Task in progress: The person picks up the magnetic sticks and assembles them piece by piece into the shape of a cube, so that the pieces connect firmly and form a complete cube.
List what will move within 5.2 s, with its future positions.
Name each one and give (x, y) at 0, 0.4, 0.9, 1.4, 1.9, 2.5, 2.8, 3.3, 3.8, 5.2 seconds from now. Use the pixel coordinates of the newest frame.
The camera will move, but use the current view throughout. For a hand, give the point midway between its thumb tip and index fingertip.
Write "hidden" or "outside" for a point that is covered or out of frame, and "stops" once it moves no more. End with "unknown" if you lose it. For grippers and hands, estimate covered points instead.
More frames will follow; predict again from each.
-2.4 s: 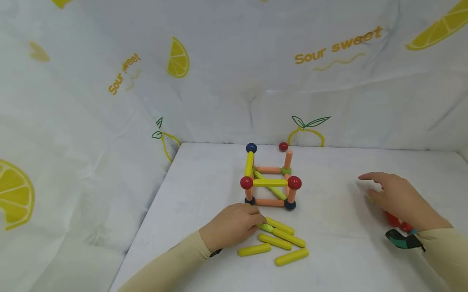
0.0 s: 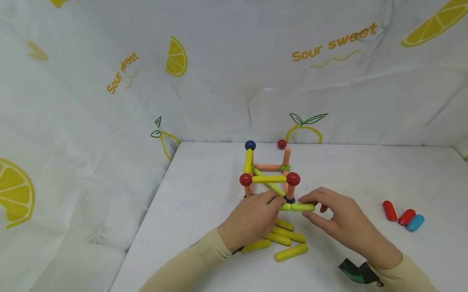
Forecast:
long lime green stick: (281, 207) (277, 200) (274, 199) hidden hidden hidden hidden hidden (264, 192) hidden
short lime green stick: (303, 207) (292, 201) (285, 199) (284, 195) (283, 190) (282, 187) (282, 188) (281, 188) (282, 186) hidden
left hand: (286, 210) (279, 204) (275, 202) (284, 202) (283, 196) (281, 196) (279, 197) (278, 199) (249, 202) (254, 172)
right hand: (307, 211) (299, 207) (293, 204) (295, 199) (291, 182) (292, 182) (291, 183) (290, 182) (301, 160) (300, 200)

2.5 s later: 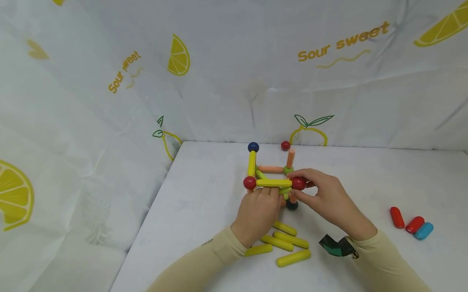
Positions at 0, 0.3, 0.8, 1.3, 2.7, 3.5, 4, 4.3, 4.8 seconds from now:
red magnetic ball: (285, 146) (285, 146) (285, 146) (285, 146) (285, 146) (285, 146) (286, 142) (286, 144) (306, 156)
long yellow stick: (258, 250) (258, 250) (258, 250) (258, 250) (258, 250) (258, 250) (257, 250) (257, 249) (261, 234)
left hand: (284, 200) (282, 201) (281, 203) (251, 205) (256, 174) (246, 208) (263, 254) (261, 253) (267, 237)
right hand: (296, 187) (295, 187) (293, 186) (305, 163) (304, 204) (307, 152) (294, 144) (292, 150) (311, 157)

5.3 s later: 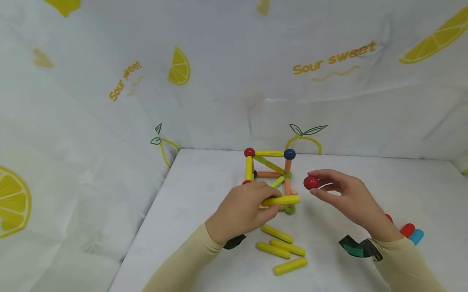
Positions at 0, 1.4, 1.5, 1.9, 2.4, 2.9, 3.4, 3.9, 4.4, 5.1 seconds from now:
red magnetic ball: (312, 182) (297, 188) stops
long yellow stick: (281, 200) (276, 188) (275, 187) (274, 188) (275, 187) (276, 187) (271, 187) stops
long yellow stick: (277, 234) (277, 234) (277, 234) (277, 234) (277, 234) (277, 234) (277, 234) (279, 234) (279, 234) (276, 220)
short blue stick: (416, 238) (416, 238) (416, 238) (416, 238) (416, 238) (416, 238) (416, 238) (416, 238) (375, 229) (309, 215)
left hand: (286, 205) (280, 188) (280, 188) (278, 189) (278, 189) (282, 191) (274, 234) (279, 234) (280, 236) (282, 220)
right hand: (316, 184) (300, 189) (300, 189) (299, 189) (298, 189) (299, 189) (374, 209) (418, 239) unknown

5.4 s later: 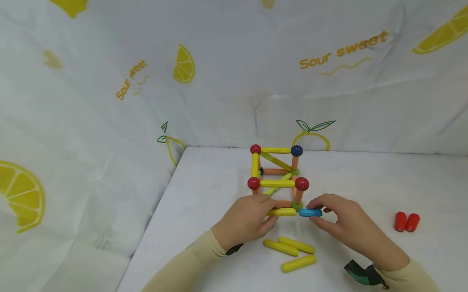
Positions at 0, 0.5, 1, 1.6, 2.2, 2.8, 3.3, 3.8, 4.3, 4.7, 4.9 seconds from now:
short blue stick: (310, 213) (307, 213) (298, 209) (292, 206) (290, 195) (289, 191) (288, 191) stops
left hand: (290, 212) (288, 213) (281, 210) (288, 206) (292, 200) (291, 199) (288, 199) (287, 198) (287, 198) (287, 199) (285, 202)
right hand: (315, 217) (311, 217) (303, 214) (298, 210) (304, 182) (304, 185) (302, 186) (301, 186) (301, 186) (301, 186) (302, 181)

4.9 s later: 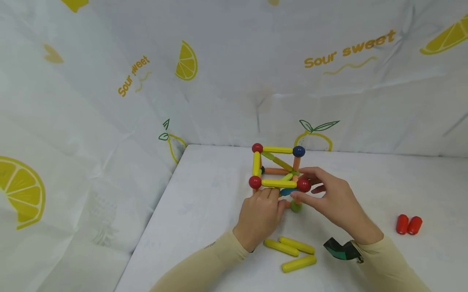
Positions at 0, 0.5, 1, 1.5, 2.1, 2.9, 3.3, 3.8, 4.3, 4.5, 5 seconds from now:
magnetic stick cube frame: (279, 178) (279, 178) (285, 182) (290, 178) stops
long lime green stick: hidden hidden (269, 172) (288, 166) stops
red magnetic ball: (303, 185) (304, 185) (305, 195) (277, 189) (262, 183) stops
long yellow stick: (279, 183) (279, 184) (281, 187) (270, 173) (266, 165) stops
long yellow stick: (282, 247) (282, 247) (282, 247) (282, 247) (282, 247) (283, 248) (287, 229) (293, 186) (290, 185) stops
short blue stick: (287, 191) (288, 191) (289, 197) (270, 184) hidden hidden hidden hidden hidden hidden hidden
left hand: (287, 203) (257, 205) (263, 204) (265, 184) (255, 192) (285, 252) (290, 230) (293, 187) (292, 183) (292, 183) (299, 197)
right hand: (304, 182) (306, 169) (316, 181) (325, 200) (337, 208) (381, 210) (333, 182) (310, 189) (311, 190) (311, 189) (318, 186)

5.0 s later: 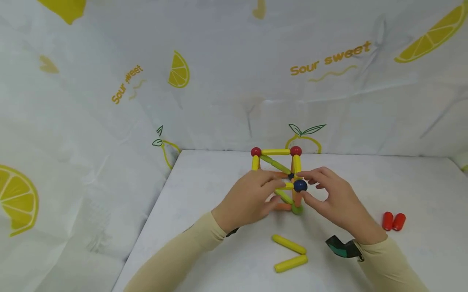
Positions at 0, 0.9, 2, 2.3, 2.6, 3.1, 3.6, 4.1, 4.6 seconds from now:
long yellow stick: (289, 244) (288, 242) (280, 217) (282, 218) (282, 217) (285, 217) (280, 204) hidden hidden
short red stick: (388, 221) (386, 217) (316, 217) (308, 221) (306, 219) (301, 217) (292, 205) (290, 201) (290, 197)
left hand: (288, 197) (292, 245) (289, 216) (290, 216) (290, 216) (290, 216) (281, 208) (291, 206) (292, 204)
right hand: (307, 187) (386, 215) (313, 221) (304, 224) (302, 223) (297, 220) (302, 209) (305, 206) (304, 188)

